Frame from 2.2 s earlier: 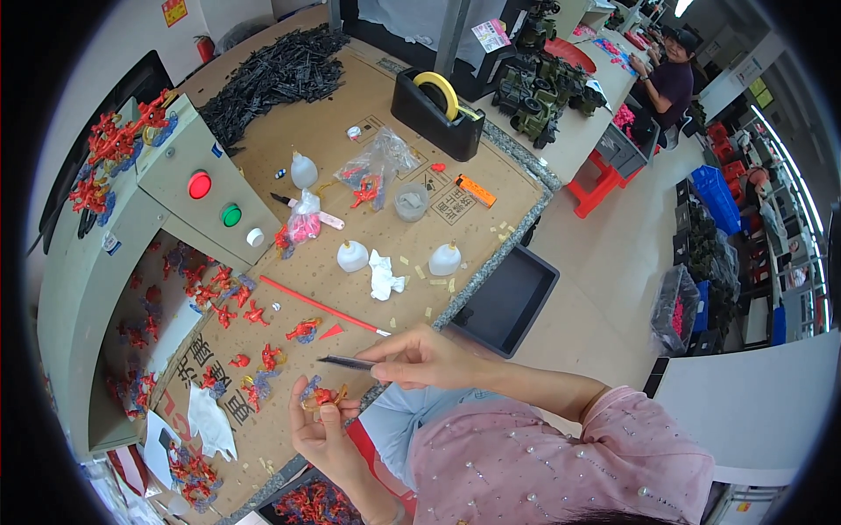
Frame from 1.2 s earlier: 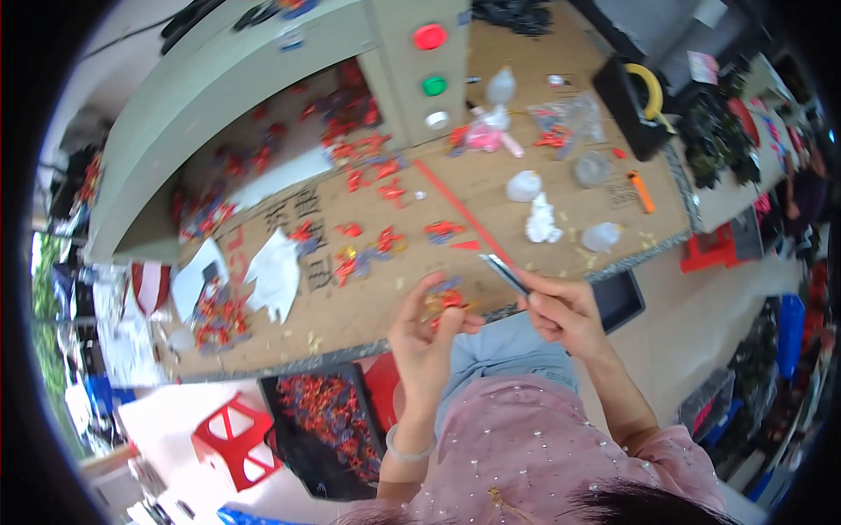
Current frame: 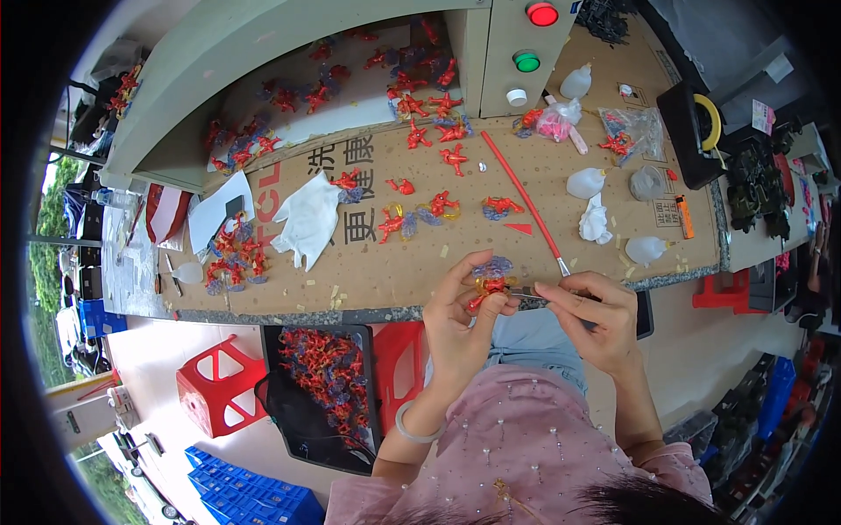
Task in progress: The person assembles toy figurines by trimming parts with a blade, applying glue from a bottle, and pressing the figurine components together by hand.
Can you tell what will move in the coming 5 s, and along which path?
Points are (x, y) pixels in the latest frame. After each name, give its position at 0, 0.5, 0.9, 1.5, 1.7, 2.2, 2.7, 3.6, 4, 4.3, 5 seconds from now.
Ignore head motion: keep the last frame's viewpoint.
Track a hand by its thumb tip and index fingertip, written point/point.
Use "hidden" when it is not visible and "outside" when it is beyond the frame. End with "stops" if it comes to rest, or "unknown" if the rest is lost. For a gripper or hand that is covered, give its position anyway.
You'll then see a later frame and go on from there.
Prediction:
red toy figurine with translucent blue base: (491, 283) (491, 286) (489, 287) (487, 290) (489, 290) (489, 298) (493, 304) (496, 320) (497, 338) (500, 348) (490, 311)
left hand: (502, 291)/(486, 253) (502, 294)/(485, 255) (498, 295)/(484, 257) (496, 299)/(485, 266) (498, 299)/(484, 264) (494, 312)/(492, 266) (491, 324)/(502, 271) (493, 326)/(512, 282) (492, 342)/(513, 307) (503, 350)/(511, 334) (501, 344)/(511, 334)
right hand: (560, 307)/(546, 286) (556, 311)/(543, 289) (554, 311)/(541, 289) (554, 307)/(539, 288) (561, 310)/(542, 291) (568, 314)/(547, 301) (561, 326)/(541, 308) (558, 334)/(561, 328) (555, 343)/(561, 339) (548, 348)/(565, 344) (543, 335)/(566, 339)

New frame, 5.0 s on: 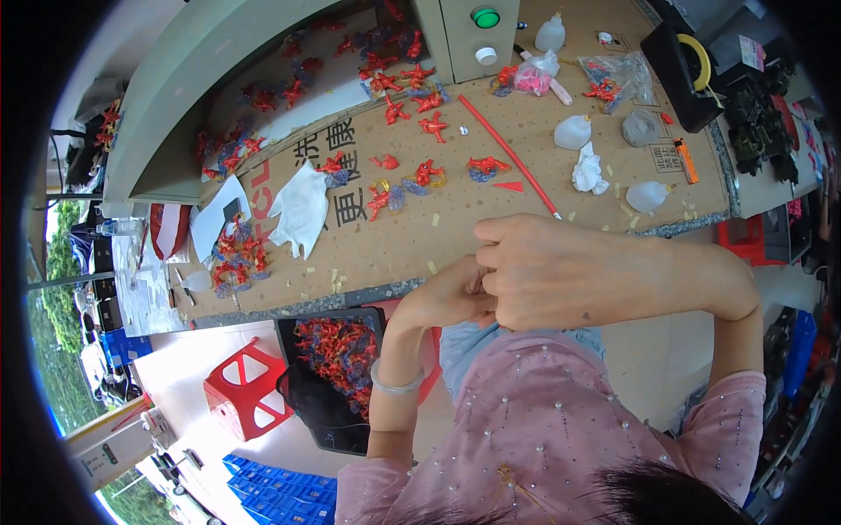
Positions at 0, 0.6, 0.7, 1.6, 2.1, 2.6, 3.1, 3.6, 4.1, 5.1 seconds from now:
red toy figurine with translucent blue base: (484, 276) (469, 242) (468, 245) (520, 226) (481, 227) (471, 240) (476, 243) (479, 246) (481, 244) (488, 233)
slim metal utility knife: hidden (531, 211) (527, 213) (469, 212) stops
translucent glue bottle with yellow nozzle: (645, 196) (645, 196) (645, 196) (643, 198) (596, 246) (577, 236) (576, 241) (575, 262) (575, 264) (646, 187)
left hand: (500, 309)/(509, 298) (475, 249)/(448, 218) (473, 253)/(445, 224) (524, 241)/(503, 208) (488, 243)/(472, 220) (481, 259)/(456, 229) (489, 261)/(462, 229) (493, 262)/(465, 232) (494, 262)/(468, 231) (490, 253)/(478, 224)
right hand: (538, 295)/(561, 297) (547, 229)/(541, 215) (543, 238)/(537, 218) (628, 205)/(646, 180) (599, 263)/(588, 231) (571, 249)/(571, 226) (562, 259)/(572, 229) (552, 279)/(571, 241) (551, 280)/(572, 244) (637, 193)/(647, 173)

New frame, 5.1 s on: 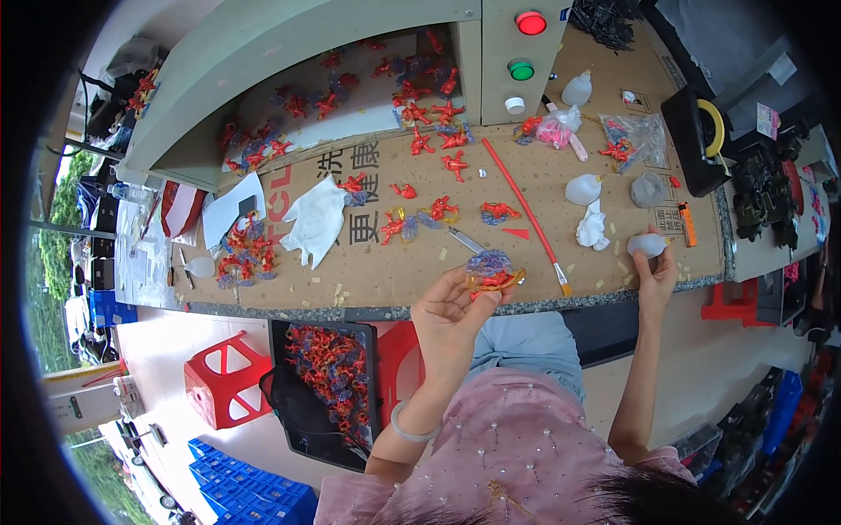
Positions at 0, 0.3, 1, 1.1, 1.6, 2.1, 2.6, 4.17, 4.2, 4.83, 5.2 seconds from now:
red toy figurine with translucent blue base: (493, 273) (504, 282) (502, 285) (503, 285) (501, 285) (498, 281) (501, 284) (517, 296) (517, 296) (506, 307) (507, 284)
left hand: (493, 292)/(485, 263) (504, 297)/(497, 284) (502, 295)/(502, 283) (502, 295)/(501, 283) (500, 294)/(499, 290) (497, 289)/(497, 281) (499, 293)/(499, 283) (510, 306)/(492, 280) (511, 306)/(495, 279) (493, 296)/(496, 275) (517, 325)/(486, 261)
right hand: (637, 249)/(649, 232) (585, 299)/(589, 288) (527, 292)/(531, 281) (527, 292)/(530, 281) (526, 291)/(523, 280) (523, 290)/(519, 279) (526, 294)/(522, 284) (540, 289)/(538, 280) (544, 282)/(541, 272) (520, 321)/(518, 303) (517, 308)/(520, 294)

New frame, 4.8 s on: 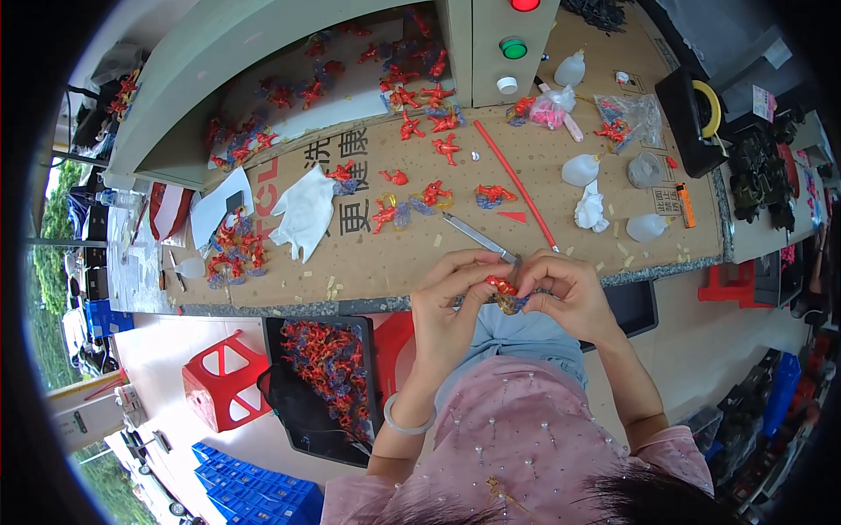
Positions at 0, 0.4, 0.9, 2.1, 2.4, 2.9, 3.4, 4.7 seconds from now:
red toy figurine with translucent blue base: (506, 294) (506, 271) (505, 287) (520, 285) (519, 283) (513, 288) (519, 292) (524, 290)
translucent glue bottle with yellow nozzle: (645, 227) (645, 227) (645, 227) (616, 288) (611, 284) (610, 283) (609, 279) hidden
left hand: (492, 283)/(494, 261) (519, 313)/(484, 247) (526, 311)/(508, 257) (534, 319)/(525, 254) (531, 314)/(523, 252) (513, 299)/(516, 257) (510, 297)/(525, 259) (496, 303)/(524, 261)
right hand: (521, 308)/(519, 290) (518, 295)/(520, 280) (527, 305)/(529, 294) (620, 306)/(606, 271) (612, 304)/(595, 272) (607, 301)/(595, 271) (597, 297)/(594, 270) unknown

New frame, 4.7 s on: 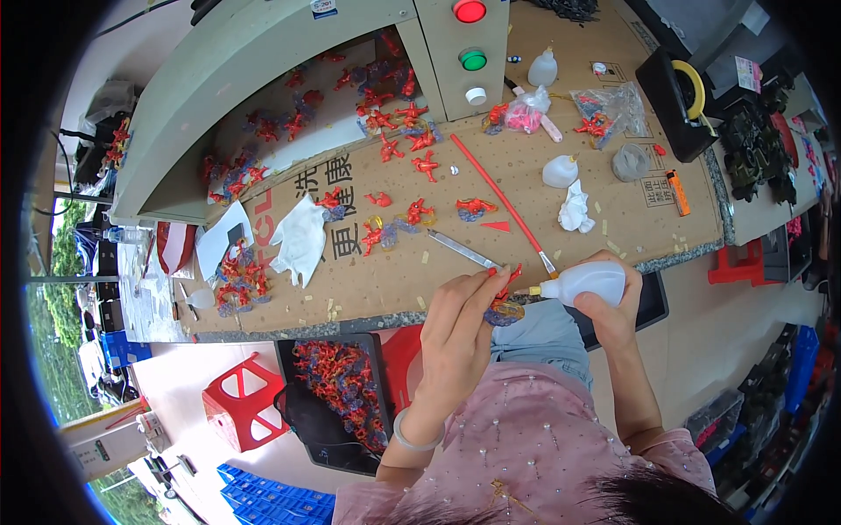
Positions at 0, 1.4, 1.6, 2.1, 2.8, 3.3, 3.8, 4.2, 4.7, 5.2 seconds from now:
red toy figurine with translucent blue base: (505, 301) (497, 303) (501, 301) (521, 305) (503, 295) (497, 297) (499, 298) (497, 301) stops
left hand: (480, 315)/(500, 274) (502, 319)/(494, 277) (506, 316)/(501, 278) (503, 329)/(519, 275) (490, 320)/(489, 287) (498, 313)/(498, 291) (499, 314)/(499, 296) (501, 317)/(499, 296) (503, 322)/(498, 298) (505, 323)/(502, 299)

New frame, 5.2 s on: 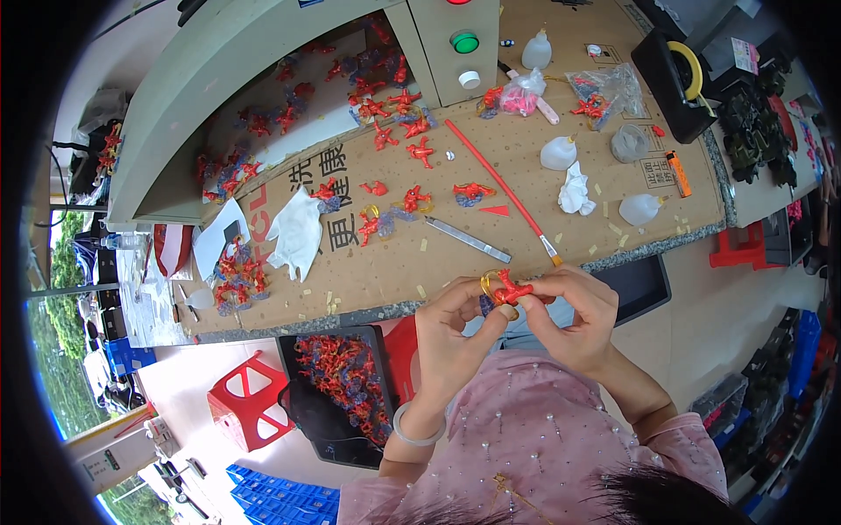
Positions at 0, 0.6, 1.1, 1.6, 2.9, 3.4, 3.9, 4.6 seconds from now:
red toy figurine with translucent blue base: (503, 291) (504, 294) (500, 295) (502, 287) (414, 301) (420, 302) (419, 305) (463, 259)
left hand: (508, 310)/(504, 284) (507, 311)/(504, 286) (504, 310)/(501, 288) (504, 301)/(503, 279) (425, 310)/(412, 301) (431, 311)/(417, 301) stops

